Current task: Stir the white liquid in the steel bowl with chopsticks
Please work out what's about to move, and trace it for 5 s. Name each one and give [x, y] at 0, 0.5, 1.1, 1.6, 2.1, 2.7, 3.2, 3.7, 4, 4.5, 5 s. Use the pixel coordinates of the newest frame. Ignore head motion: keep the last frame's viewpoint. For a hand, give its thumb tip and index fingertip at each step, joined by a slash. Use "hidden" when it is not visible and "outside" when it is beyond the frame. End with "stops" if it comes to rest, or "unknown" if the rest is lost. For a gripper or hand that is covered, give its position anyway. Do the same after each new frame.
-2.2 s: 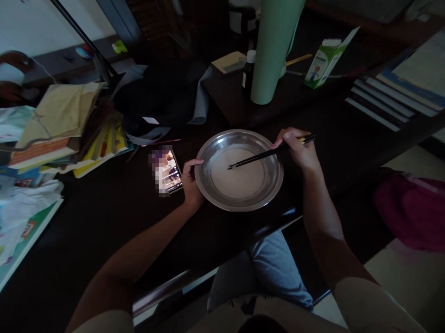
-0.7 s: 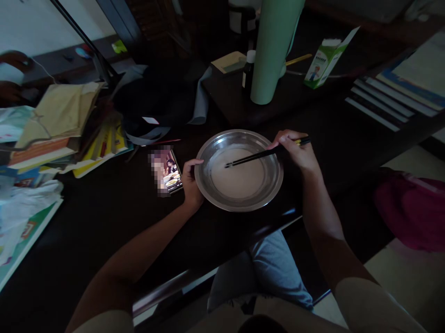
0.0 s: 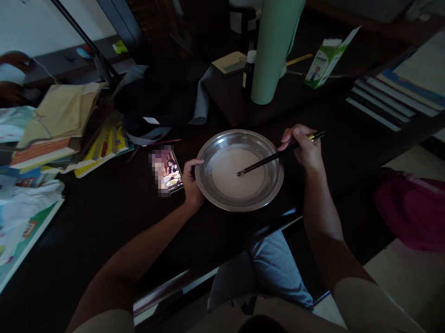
pair of black chopsticks: [281, 154] [280, 154] [277, 159] [276, 160] [276, 160] [270, 156] [269, 157] [271, 160] [279, 160] stops
right hand: [294, 128]/[283, 143] [293, 130]/[281, 143] [288, 135]/[279, 150] [287, 136]/[278, 150] [287, 136]/[279, 151] [279, 141]/[274, 154] [278, 142]/[274, 155] [279, 142]/[274, 154] [288, 136]/[279, 148] stops

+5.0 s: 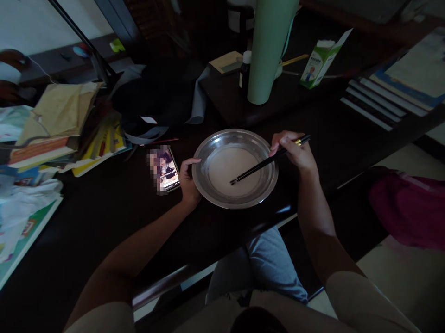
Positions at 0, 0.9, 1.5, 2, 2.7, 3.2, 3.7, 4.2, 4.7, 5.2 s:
pair of black chopsticks: [270, 160] [272, 153] [271, 156] [271, 156] [263, 159] [267, 162] [264, 160] [267, 161] [270, 152] [269, 148]
right hand: [279, 137]/[271, 149] [281, 131]/[273, 144] [279, 134]/[272, 147] [280, 133]/[272, 147] [271, 143]/[266, 154] [274, 141]/[268, 152] [272, 142]/[267, 153] [275, 139]/[269, 152] [283, 131]/[275, 148] [284, 130]/[278, 148]

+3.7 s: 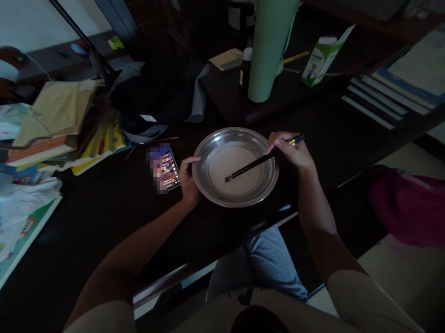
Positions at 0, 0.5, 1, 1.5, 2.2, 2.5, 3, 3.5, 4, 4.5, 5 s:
pair of black chopsticks: [265, 158] [267, 159] [271, 151] [269, 146] [276, 152] [264, 154] [265, 159] [266, 159] [269, 158] [273, 156] [274, 153]
right hand: [272, 140]/[267, 151] [276, 138]/[269, 151] [283, 129]/[275, 146] [285, 128]/[278, 146] [292, 127]/[281, 148] [275, 140]/[269, 153] [275, 142]/[269, 157] [276, 142]/[270, 157] [280, 138]/[272, 153] [286, 134]/[274, 151] [289, 129]/[276, 146]

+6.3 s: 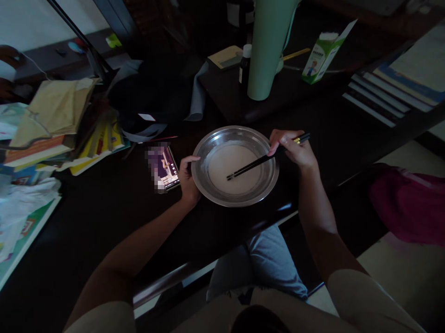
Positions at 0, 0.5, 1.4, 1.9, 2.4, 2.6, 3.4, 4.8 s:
right hand: [281, 136]/[270, 151] [285, 130]/[275, 148] [282, 129]/[273, 145] [278, 131]/[269, 146] [274, 138]/[267, 154] [288, 125]/[276, 143] [275, 138]/[268, 153] [274, 138]/[268, 154]

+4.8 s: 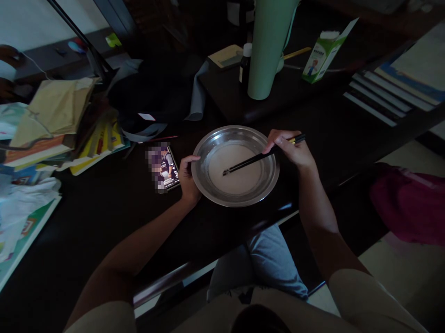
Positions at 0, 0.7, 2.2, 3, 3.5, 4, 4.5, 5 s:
pair of black chopsticks: [264, 154] [273, 150] [272, 150] [265, 156] stops
right hand: [274, 138]/[269, 153] [286, 126]/[275, 143] [283, 126]/[274, 143] [275, 139]/[269, 154] [275, 137]/[270, 153] [274, 138]/[268, 151] [278, 135]/[272, 150] [278, 136]/[270, 151]

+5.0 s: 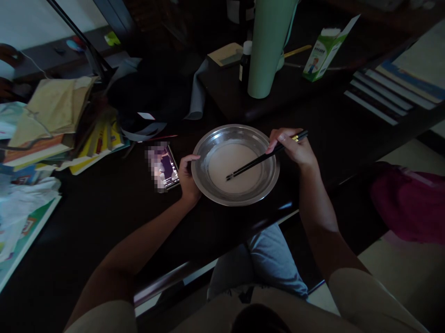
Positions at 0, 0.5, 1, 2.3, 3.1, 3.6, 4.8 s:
pair of black chopsticks: [267, 155] [265, 152] [268, 157] [278, 147] [264, 153] [266, 153] [279, 149]
right hand: [278, 135]/[271, 150] [276, 136]/[270, 150] [277, 136]/[271, 152] [292, 122]/[280, 141] [275, 136]/[271, 152] [276, 136]/[269, 151] [293, 122]/[280, 141]

